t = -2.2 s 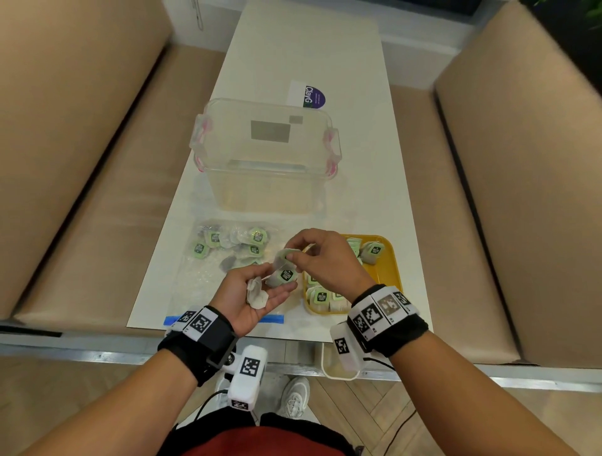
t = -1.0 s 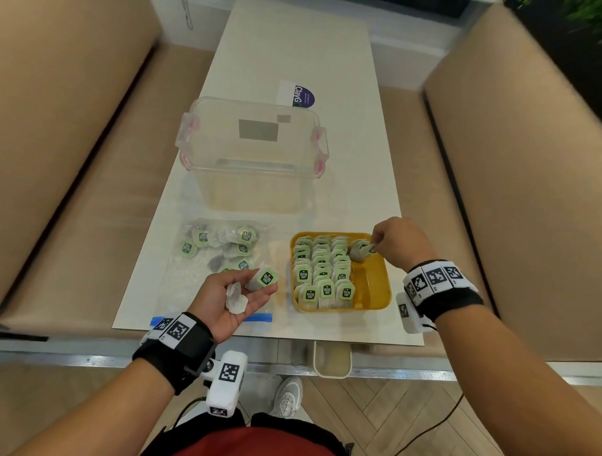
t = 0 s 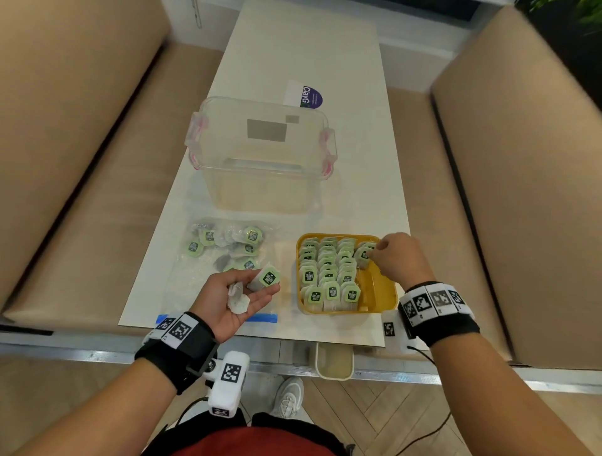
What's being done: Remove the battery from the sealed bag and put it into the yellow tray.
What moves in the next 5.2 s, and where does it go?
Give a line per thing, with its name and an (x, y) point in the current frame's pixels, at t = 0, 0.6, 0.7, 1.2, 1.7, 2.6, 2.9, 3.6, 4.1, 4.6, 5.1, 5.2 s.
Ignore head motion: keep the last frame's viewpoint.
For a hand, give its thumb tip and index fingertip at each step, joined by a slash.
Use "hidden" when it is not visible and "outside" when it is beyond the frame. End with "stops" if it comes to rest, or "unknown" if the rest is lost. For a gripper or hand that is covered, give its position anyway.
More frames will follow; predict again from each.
green-labelled battery packet: (266, 278) (267, 281) (267, 281) (269, 280) (269, 281) (280, 277) (332, 250) (381, 271) (370, 266) stops
green-labelled battery packet: (237, 298) (238, 300) (238, 300) (240, 299) (240, 300) (246, 298) (246, 300) (257, 305) (264, 308) (272, 313) (284, 301) (292, 302)
left hand: (256, 274)/(264, 273) (257, 275)/(264, 275) (258, 275)/(265, 274) (261, 275)/(266, 275) (260, 275)/(268, 274) (262, 273)/(282, 270) (261, 272)/(279, 279) (240, 302)/(261, 290) (265, 321)/(266, 298) (268, 313)/(269, 305) (282, 297)/(290, 287) (290, 296)/(296, 285)
right hand: (374, 252)/(379, 257) (367, 287)/(362, 285) (368, 286)/(361, 285) (370, 277)/(361, 283) (369, 268)/(364, 272) (288, 272)/(286, 266) (336, 253)/(333, 252) (391, 266)/(385, 266) (381, 261)/(372, 260) (383, 256)/(372, 255) (337, 262)/(337, 254) (305, 285)/(303, 273)

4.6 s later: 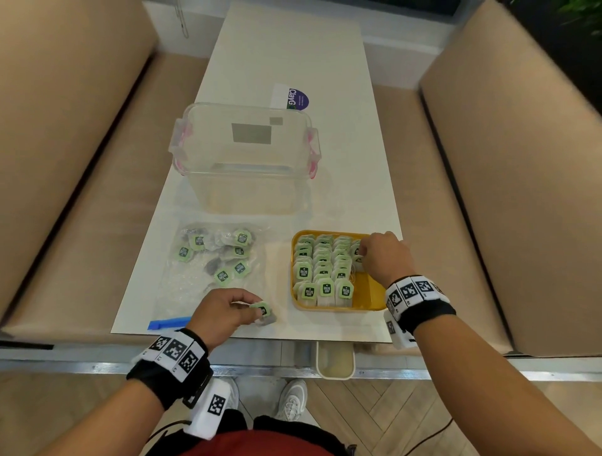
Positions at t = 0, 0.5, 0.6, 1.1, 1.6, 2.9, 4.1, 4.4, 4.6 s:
clear zip bag with blue seal: (211, 273) (211, 273) (211, 273) (211, 273) (211, 273) (208, 266) (204, 274) (214, 285) (216, 284)
green-labelled battery packet: (263, 313) (274, 300) (281, 300) (352, 263) (365, 266) stops
bunch of battery packets: (217, 251) (217, 251) (217, 251) (217, 251) (217, 251) (217, 251) (223, 270) (224, 274) (223, 275)
left hand: (260, 313)/(260, 305) (272, 297)/(278, 286) (279, 295)/(284, 283) (262, 298)/(264, 292) (235, 314)/(239, 309) (202, 338)/(211, 316) unknown
right hand: (372, 252)/(361, 251) (324, 259)/(325, 252) (292, 283)/(291, 272) (351, 254)/(352, 255) (379, 262)/(369, 265) (235, 313)/(235, 299) (187, 297)/(185, 295) (235, 260)/(235, 250) (245, 257)/(243, 235)

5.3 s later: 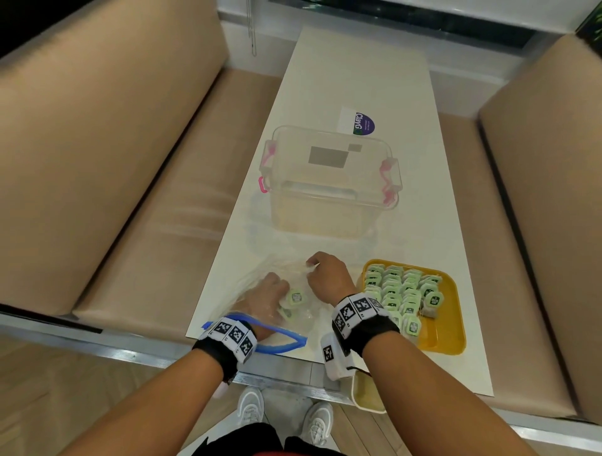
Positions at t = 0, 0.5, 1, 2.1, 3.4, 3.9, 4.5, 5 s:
clear zip bag with blue seal: (273, 301) (268, 299) (274, 285) (280, 281) (278, 293) stops
bunch of battery packets: (280, 303) (271, 297) (263, 298) (257, 317) (284, 291) (290, 290) (290, 291) (292, 298)
left hand: (295, 319)/(282, 301) (269, 297)/(273, 292) (276, 283)/(288, 273) (272, 298)/(277, 290) (291, 270)/(292, 256) (296, 266)/(305, 256) (295, 269)/(297, 262) (302, 273)/(309, 278)
right hand: (317, 274)/(308, 265) (318, 274)/(308, 266) (327, 264)/(316, 257) (329, 254)/(317, 250) (306, 287)/(304, 267) (314, 283)/(323, 272) (328, 274)/(326, 270) (310, 291)/(303, 282)

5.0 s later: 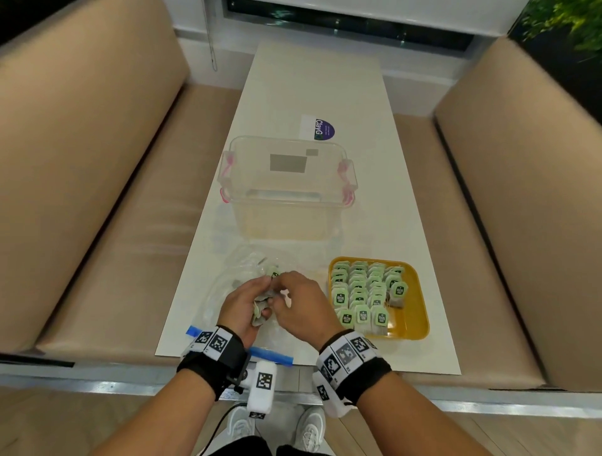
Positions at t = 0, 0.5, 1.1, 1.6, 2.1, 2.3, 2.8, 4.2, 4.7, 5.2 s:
bunch of battery packets: (261, 303) (270, 303) (271, 305) (271, 310) (267, 311) stops
green-labelled battery packet: (273, 275) (285, 286) (410, 305) (399, 304) (398, 296) (395, 301) stops
left hand: (268, 278)/(276, 281) (277, 280)/(284, 282) (278, 282)/(284, 283) (277, 289)/(282, 288) (276, 286)/(281, 287) (277, 285)/(282, 286) (274, 289)/(280, 288) stops
right hand: (276, 294)/(269, 286) (290, 277)/(286, 274) (423, 297)/(415, 296) (403, 301)/(401, 301) (403, 295)/(399, 281) (420, 292)/(416, 290) (400, 315)/(400, 318) (410, 283)/(404, 284) (412, 299)/(409, 300) (405, 303)/(401, 301)

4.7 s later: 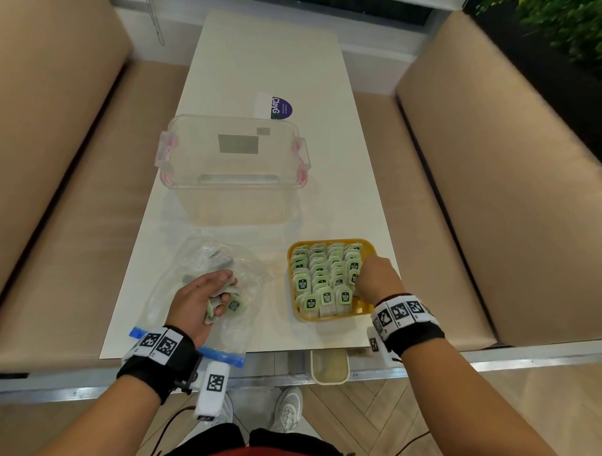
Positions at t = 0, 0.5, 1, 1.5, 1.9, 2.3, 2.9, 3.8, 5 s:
bunch of battery packets: (217, 301) (217, 301) (217, 299) (221, 297) (216, 296) (220, 294) (224, 291) (223, 291) (216, 286)
left hand: (225, 277)/(231, 275) (224, 277)/(231, 276) (223, 278)/(230, 274) (216, 264)/(240, 273) (215, 261)/(233, 278) (218, 257)/(239, 268) (222, 257)/(244, 266) (223, 259)/(245, 264) (212, 258)/(233, 258)
right hand: (369, 277)/(366, 278) (363, 281)/(360, 279) (387, 286)/(385, 274) (242, 295)/(240, 282) (225, 291)/(217, 283) (230, 282)/(226, 281) (235, 276)/(232, 279) (240, 273)/(238, 277) (248, 278)/(243, 275)

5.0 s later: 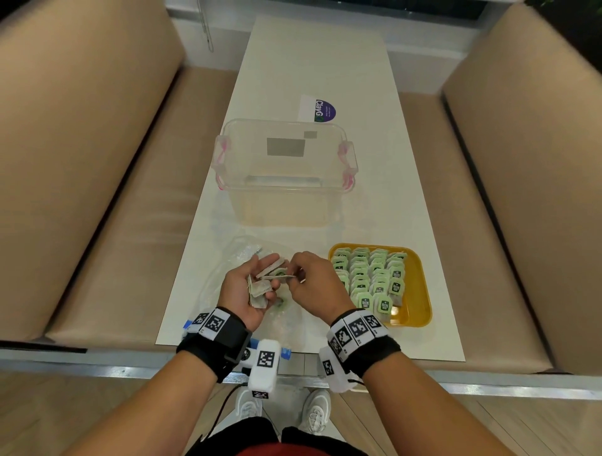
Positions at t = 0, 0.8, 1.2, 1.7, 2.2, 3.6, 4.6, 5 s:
bunch of battery packets: (262, 285) (259, 288) (260, 297) (259, 299) (259, 298) (259, 301) (257, 312) (253, 317)
green-labelled battery packet: (279, 276) (408, 276) (415, 298) (399, 299) (399, 298) (402, 297) (400, 290) (400, 290)
left hand: (259, 257)/(279, 258) (264, 268)/(274, 264) (266, 277)/(276, 272) (268, 277)/(276, 274) (267, 276)/(276, 273) (268, 278)/(276, 276) (267, 293)/(275, 275) (263, 295)/(265, 276)
right hand: (293, 279)/(289, 276) (416, 271)/(407, 269) (431, 293)/(419, 293) (408, 292)/(394, 292) (405, 295)/(400, 290) (394, 309)/(411, 275) (300, 274)/(306, 256) (302, 267)/(300, 259)

